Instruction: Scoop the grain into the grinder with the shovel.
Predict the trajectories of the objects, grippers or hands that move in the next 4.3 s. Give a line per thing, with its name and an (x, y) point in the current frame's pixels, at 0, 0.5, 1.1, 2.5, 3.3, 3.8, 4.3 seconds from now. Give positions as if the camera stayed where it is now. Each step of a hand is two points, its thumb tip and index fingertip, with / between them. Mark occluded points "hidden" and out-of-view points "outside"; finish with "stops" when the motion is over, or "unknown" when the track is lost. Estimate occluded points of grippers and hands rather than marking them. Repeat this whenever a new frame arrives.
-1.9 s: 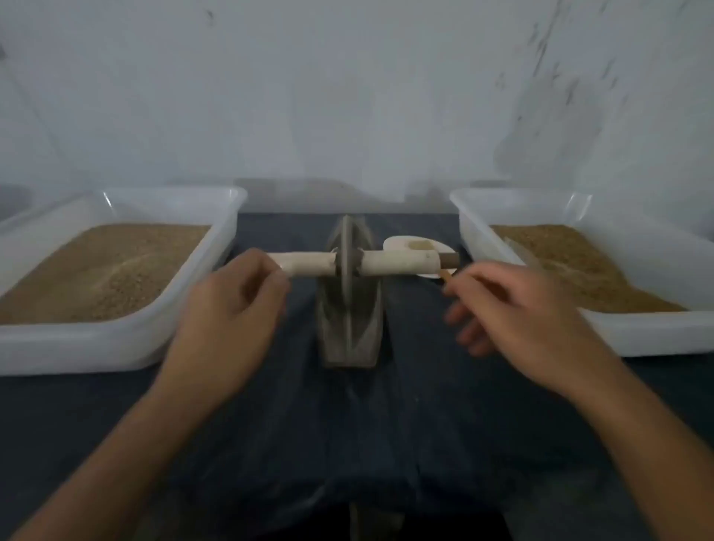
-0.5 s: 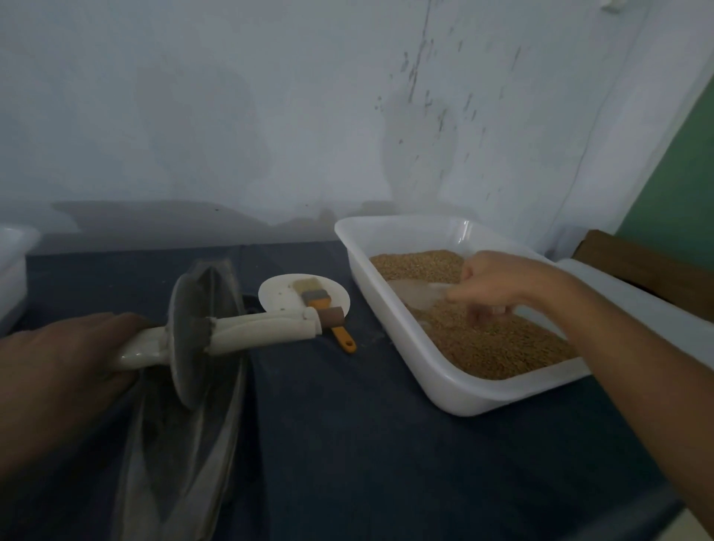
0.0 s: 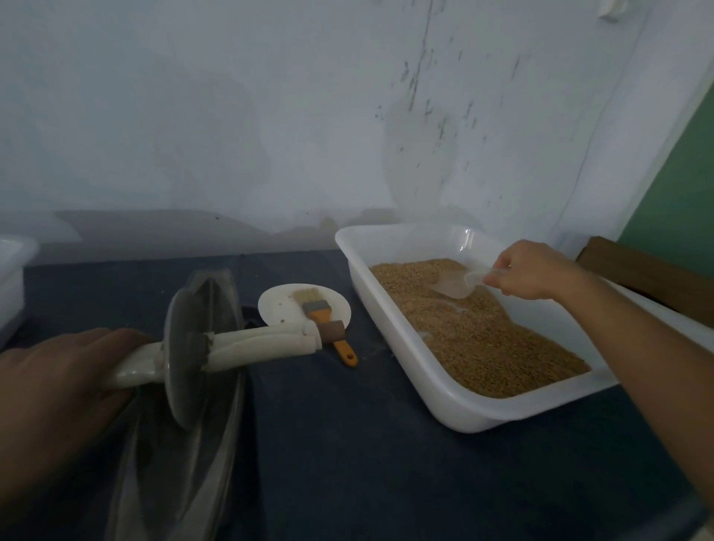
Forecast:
metal grinding wheel with white handles: (187, 356) (190, 355) (178, 351) (90, 314) (105, 324) (104, 323) (109, 335)
clear plastic scoop: (460, 284) (418, 284) (438, 273) (289, 319) (237, 337) (237, 320) (259, 318)
left hand: (135, 384)/(149, 346) (137, 388)/(155, 354) (118, 397)/(151, 355) (85, 358)/(81, 336) (92, 362)/(93, 335) (100, 363)/(93, 338) (111, 363)/(101, 339)
right hand: (474, 279)/(496, 287) (439, 280)/(456, 299) (492, 289)/(485, 302) (350, 292)/(335, 301) (265, 310)/(268, 291) (299, 308)/(286, 291) (314, 293)/(315, 294)

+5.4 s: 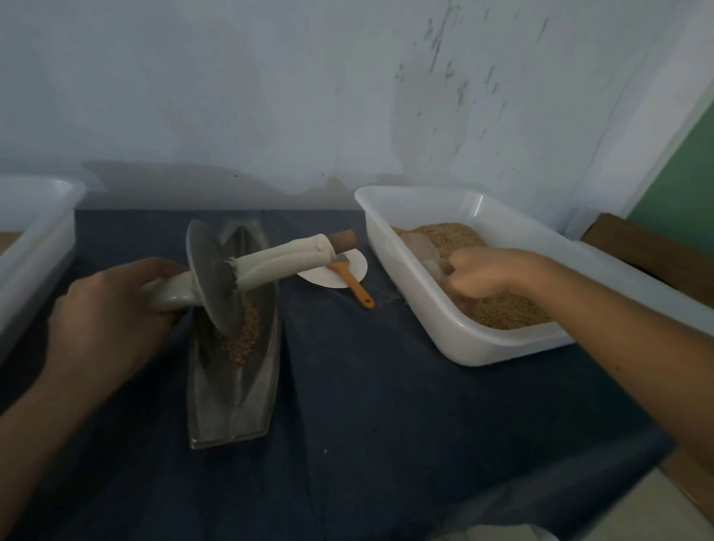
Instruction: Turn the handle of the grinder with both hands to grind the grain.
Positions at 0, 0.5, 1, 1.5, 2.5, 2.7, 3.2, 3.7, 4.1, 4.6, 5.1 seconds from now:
metal grinding wheel with white handles: (215, 279) (215, 278) (233, 285) (239, 252) (237, 288) (226, 305) (233, 285) (247, 250) (228, 302) (232, 283) (242, 251)
left hand: (189, 302)/(198, 275) (171, 290)/(182, 273) (176, 317)/(171, 291) (182, 246)/(176, 250) (176, 272)/(171, 303) (171, 297)/(162, 328) (180, 281)/(169, 301) (199, 225)/(182, 246) (179, 302)/(163, 322) (178, 275)/(166, 298) (190, 230)/(179, 237)
right hand: (445, 286)/(454, 293) (262, 218)/(297, 251) (281, 251)/(303, 277) (276, 221)/(299, 259) (284, 258)/(296, 288) (273, 272)/(294, 297) (279, 254)/(296, 284) (287, 232)/(299, 249) (277, 270)/(294, 295) (280, 249)/(297, 282) (280, 221)/(299, 251)

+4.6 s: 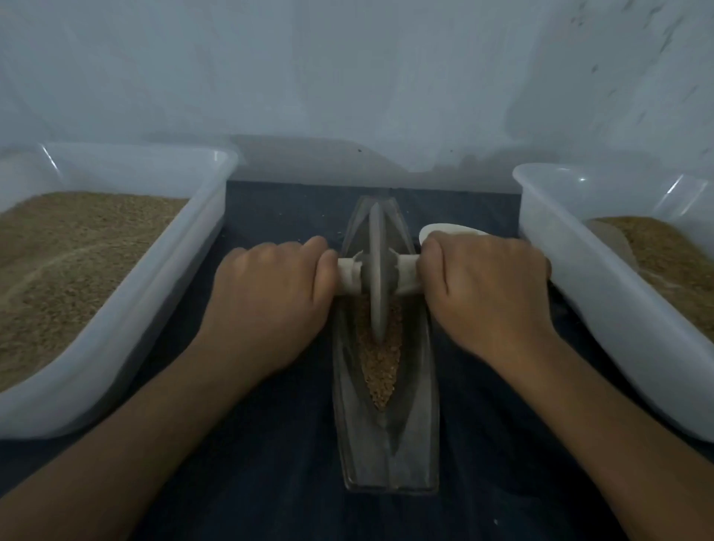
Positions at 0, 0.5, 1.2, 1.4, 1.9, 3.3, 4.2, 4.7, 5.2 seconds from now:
metal grinding wheel with white handles: (378, 273) (381, 234) (387, 230) (385, 267) (378, 232) (382, 234) (380, 262) (384, 235) (387, 286)
left hand: (322, 258)/(307, 281) (332, 206)/(317, 213) (332, 202)/(318, 221) (328, 246)/(312, 271) (325, 215)/(314, 222) (326, 213)/(315, 225) (321, 250)/(306, 269) (322, 210)/(312, 225) (321, 270)/(304, 292)
right hand: (441, 239)/(452, 281) (430, 202)/(446, 240) (434, 208)/(447, 243) (439, 239)/(449, 280) (430, 201)/(444, 241) (430, 202)/(443, 234) (436, 233)/(446, 274) (430, 205)/(444, 239) (437, 254)/(454, 287)

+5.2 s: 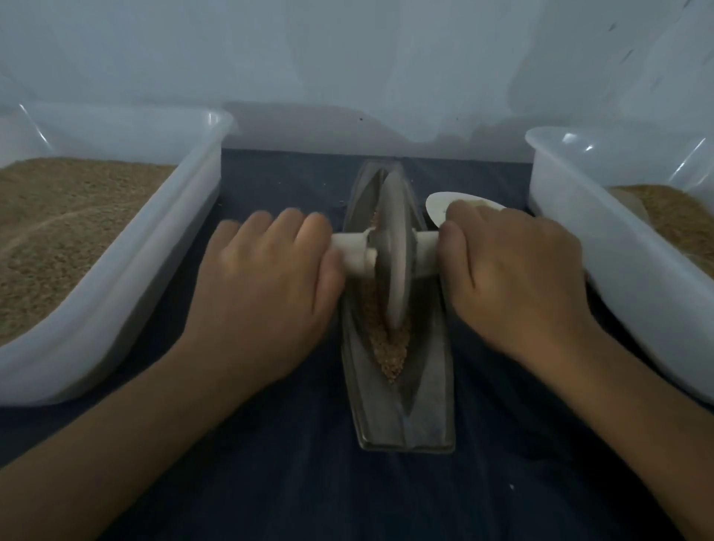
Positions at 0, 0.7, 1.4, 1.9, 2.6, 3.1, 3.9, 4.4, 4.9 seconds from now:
metal grinding wheel with white handles: (396, 251) (388, 256) (385, 262) (387, 229) (383, 213) (390, 203) (381, 193) (395, 233) (395, 267)
left hand: (327, 233)/(309, 257) (322, 244)/(301, 272) (324, 244)/(300, 273) (324, 213)/(310, 233) (328, 202)/(312, 217) (336, 172)/(308, 197) (329, 172)/(320, 193) (341, 201)/(321, 192) (335, 262)/(310, 202)
right hand: (450, 216)/(467, 252) (452, 218)/(467, 256) (454, 215)/(468, 257) (441, 186)/(458, 232) (441, 182)/(458, 222) (435, 168)/(453, 205) (434, 155)/(447, 198) (442, 185)/(451, 235) (460, 232)/(455, 230)

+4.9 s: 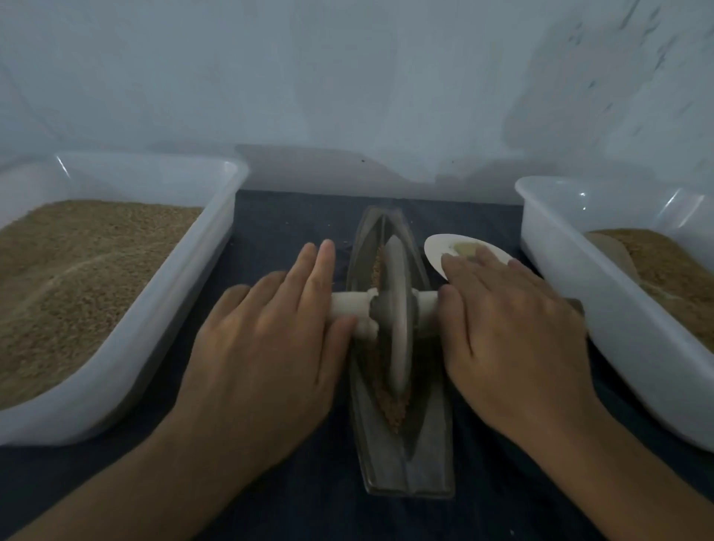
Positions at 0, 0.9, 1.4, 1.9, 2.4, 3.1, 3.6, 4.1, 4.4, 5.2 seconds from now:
metal grinding wheel with white handles: (397, 312) (397, 297) (394, 311) (397, 245) (392, 255) (386, 253) (405, 304) (403, 276) (396, 261) (394, 242)
left hand: (343, 308)/(320, 251) (351, 266)/(323, 227) (345, 298)/(305, 255) (359, 212)/(333, 207) (351, 221)/(332, 221) (345, 224)/(331, 229) (351, 274)/(329, 234) (351, 243)/(330, 225) (349, 229)/(334, 231) (344, 203)/(337, 224)
right hand: (456, 283)/(452, 277) (446, 258)/(444, 283) (452, 277)/(442, 276) (435, 236)/(444, 259) (431, 221)/(433, 270) (427, 216)/(430, 250) (453, 269)/(440, 271) (444, 254)/(441, 266) (433, 233)/(432, 254) (432, 213)/(435, 253)

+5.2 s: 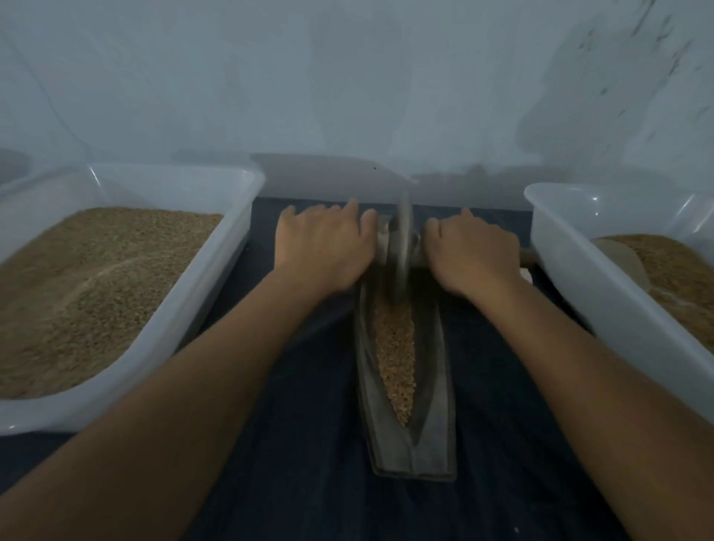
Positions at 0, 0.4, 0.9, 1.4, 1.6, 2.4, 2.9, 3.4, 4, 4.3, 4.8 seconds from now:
metal grinding wheel with white handles: (403, 248) (408, 319) (402, 263) (399, 258) (403, 256) (405, 287) (393, 242) (410, 285) (404, 317) (401, 239) (400, 286)
left hand: (355, 210)/(348, 230) (354, 305)/(342, 256) (357, 238)/(346, 250) (359, 232)/(345, 224) (364, 226)/(347, 226) (359, 262)/(341, 241) (352, 219)/(341, 234) (370, 258)/(350, 234) (359, 323)/(336, 260) (368, 202)/(346, 224) (365, 272)/(336, 238)
right hand: (440, 219)/(442, 258) (454, 296)/(450, 264) (438, 247)/(437, 264) (436, 234)/(435, 261) (438, 234)/(444, 272) (441, 263)/(441, 273) (425, 209)/(437, 240) (440, 258)/(436, 246) (446, 290)/(450, 252) (433, 214)/(435, 240) (430, 258)/(433, 237)

